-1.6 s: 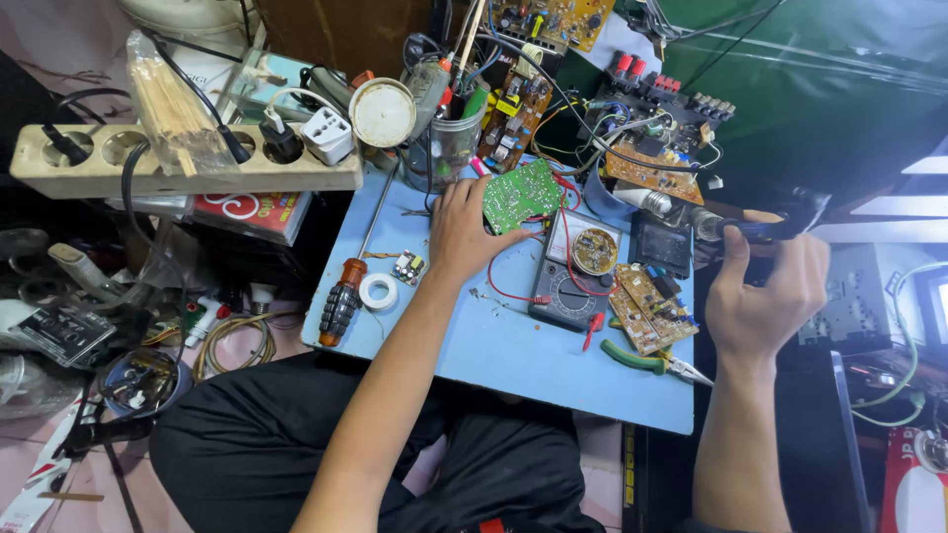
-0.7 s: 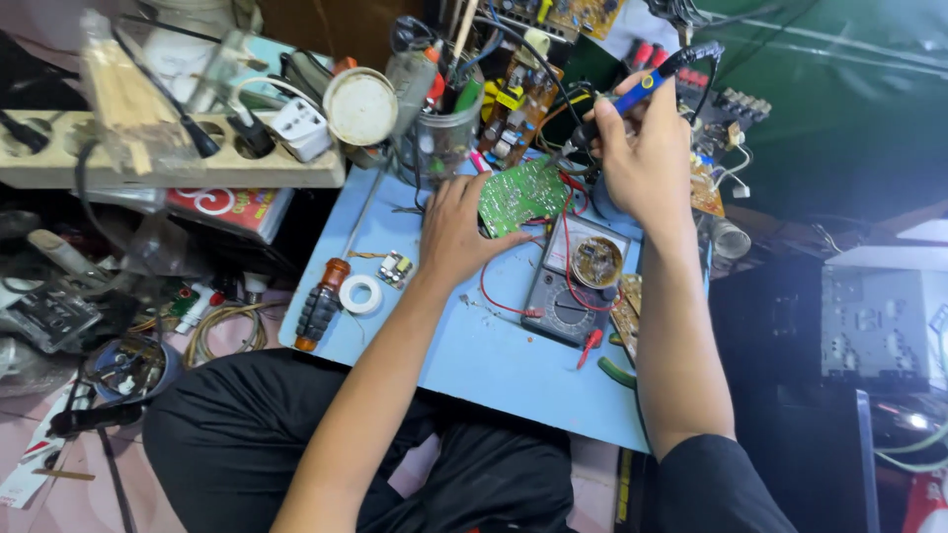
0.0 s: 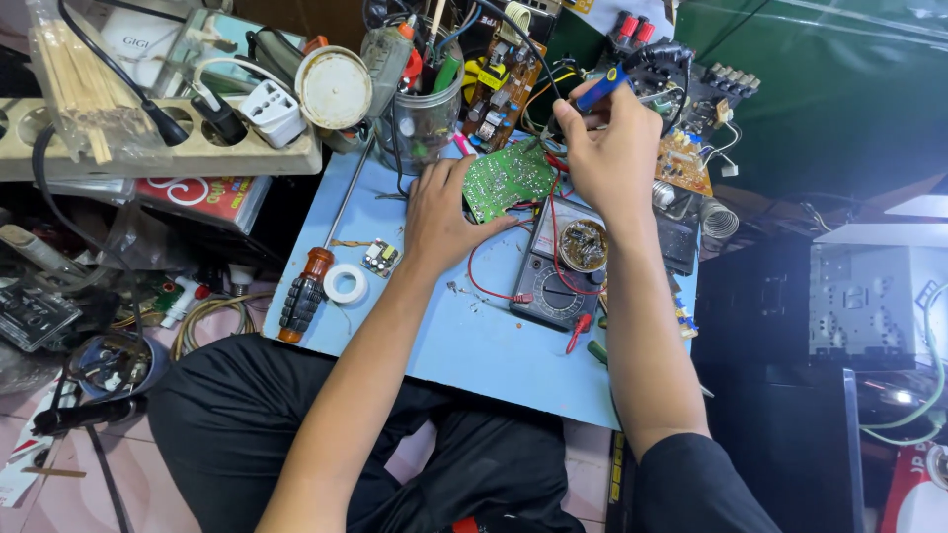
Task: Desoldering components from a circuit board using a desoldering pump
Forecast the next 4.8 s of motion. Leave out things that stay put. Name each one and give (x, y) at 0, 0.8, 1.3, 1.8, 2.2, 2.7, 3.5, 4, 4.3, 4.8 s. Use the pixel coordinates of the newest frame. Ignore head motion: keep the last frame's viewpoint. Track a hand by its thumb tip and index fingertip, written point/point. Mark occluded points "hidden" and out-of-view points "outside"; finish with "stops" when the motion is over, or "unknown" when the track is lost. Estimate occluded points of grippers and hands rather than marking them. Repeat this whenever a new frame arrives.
blue electric desoldering pump: (594, 93) (584, 102) (583, 105) (585, 104) (582, 103) (588, 103) (582, 108) (570, 108) (576, 108) (587, 103)
right hand: (566, 108)/(576, 104) (562, 124)/(565, 109) (564, 126)/(565, 108) (562, 130)/(563, 111) (558, 125)/(564, 112) (564, 125)/(567, 111) (561, 129)/(563, 115) (550, 133)/(550, 118) (554, 128)/(559, 114) (561, 117)/(572, 113)

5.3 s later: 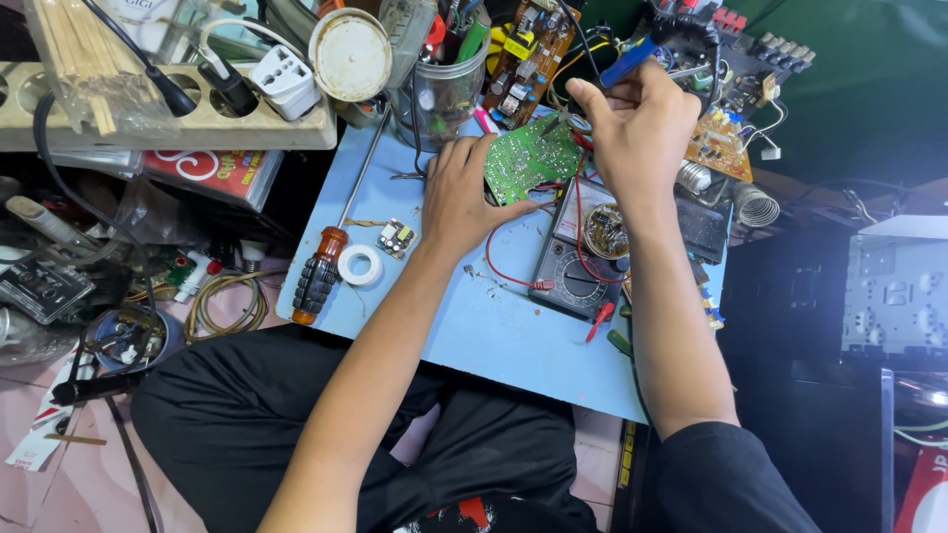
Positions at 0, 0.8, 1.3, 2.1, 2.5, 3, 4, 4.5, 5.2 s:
right hand: (579, 82)/(606, 91) (603, 99)/(616, 70) (594, 104)/(607, 78) (595, 106)/(607, 77) (593, 108)/(605, 79) (592, 108)/(603, 82) stops

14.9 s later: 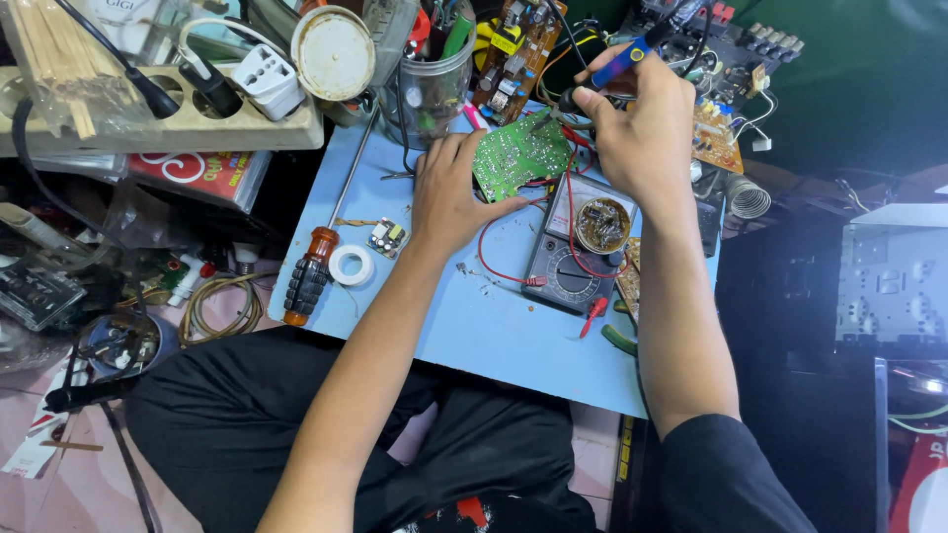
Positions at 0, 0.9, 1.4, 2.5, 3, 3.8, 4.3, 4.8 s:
blue electric desoldering pump: (610, 70) (605, 71) (609, 68) (606, 69) (608, 67) (609, 66) (650, 55) (654, 58)
right hand: (585, 98)/(594, 71) (581, 101)/(588, 74) (583, 98)/(593, 71) (583, 98)/(590, 70) (582, 99)/(595, 71) (570, 90)/(605, 90) (616, 74)/(640, 57) (628, 78)/(643, 57)

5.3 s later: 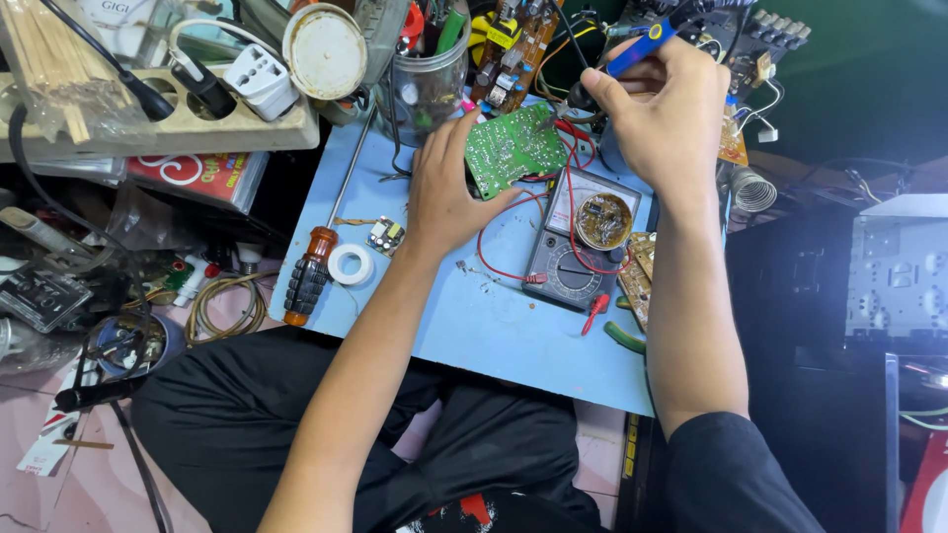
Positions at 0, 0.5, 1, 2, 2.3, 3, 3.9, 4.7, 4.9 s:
left hand: (516, 194)/(475, 111) (512, 207)/(485, 119) (516, 196)/(483, 119) (516, 189)/(496, 133) (518, 183)/(491, 122) (521, 192)/(490, 129) (514, 192)/(484, 130) stops
right hand: (598, 82)/(612, 69) (616, 70)/(633, 58) (598, 83)/(612, 70) (585, 84)/(600, 65) (590, 80)/(605, 63) (591, 91)/(609, 67) (585, 84)/(609, 61) (584, 88)/(609, 62) (583, 90)/(605, 67)

